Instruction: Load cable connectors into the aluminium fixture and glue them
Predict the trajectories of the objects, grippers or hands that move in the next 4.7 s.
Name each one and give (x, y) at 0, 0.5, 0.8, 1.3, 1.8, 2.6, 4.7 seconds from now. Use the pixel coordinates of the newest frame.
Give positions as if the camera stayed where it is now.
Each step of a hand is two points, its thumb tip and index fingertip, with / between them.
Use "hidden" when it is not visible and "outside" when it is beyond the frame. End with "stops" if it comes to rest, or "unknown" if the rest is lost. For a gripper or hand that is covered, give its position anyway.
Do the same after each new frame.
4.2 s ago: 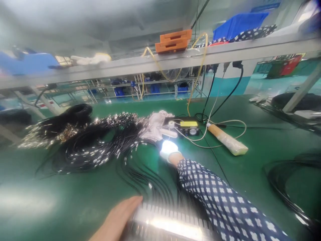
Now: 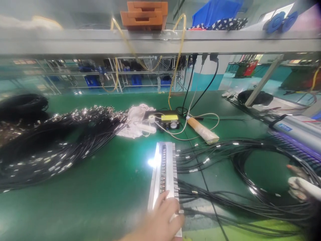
aluminium fixture with hinged lid: (166, 187) (170, 187) (169, 189) (169, 189) (169, 189) (169, 189) (150, 180)
bunch of black cables with metal connectors: hidden hidden hidden (227, 157) (227, 157) (227, 157) (233, 116)
left hand: (183, 237)/(181, 220) (194, 237)/(190, 218) (157, 184)/(161, 184) (154, 168)/(155, 166) (153, 169)/(155, 168) (153, 168)/(154, 166) (149, 154)/(148, 154)

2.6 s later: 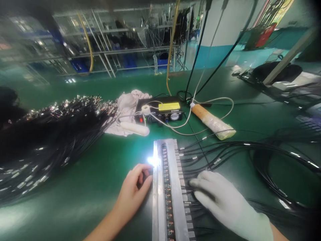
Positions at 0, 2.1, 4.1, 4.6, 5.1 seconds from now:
aluminium fixture with hinged lid: (170, 192) (150, 182) (192, 183) (181, 176) (184, 164)
bunch of black cables with metal connectors: (241, 153) (278, 104) (95, 188) (95, 188) (133, 176)
left hand: (150, 177)/(151, 172) (144, 159)/(143, 157) unknown

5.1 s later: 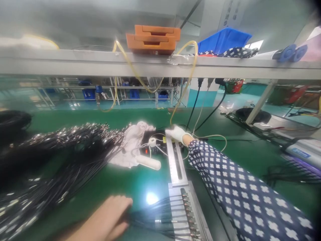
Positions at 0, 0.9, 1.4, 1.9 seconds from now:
aluminium fixture with hinged lid: (187, 208) (178, 226) (179, 239) (178, 238)
bunch of black cables with metal connectors: (138, 218) (125, 224) (90, 236) outside
left hand: (121, 223)/(130, 210) (130, 226)/outside unknown
right hand: (166, 130)/(169, 128) (199, 205)/(192, 188) (199, 205)/(192, 191) (199, 206)/(192, 194)

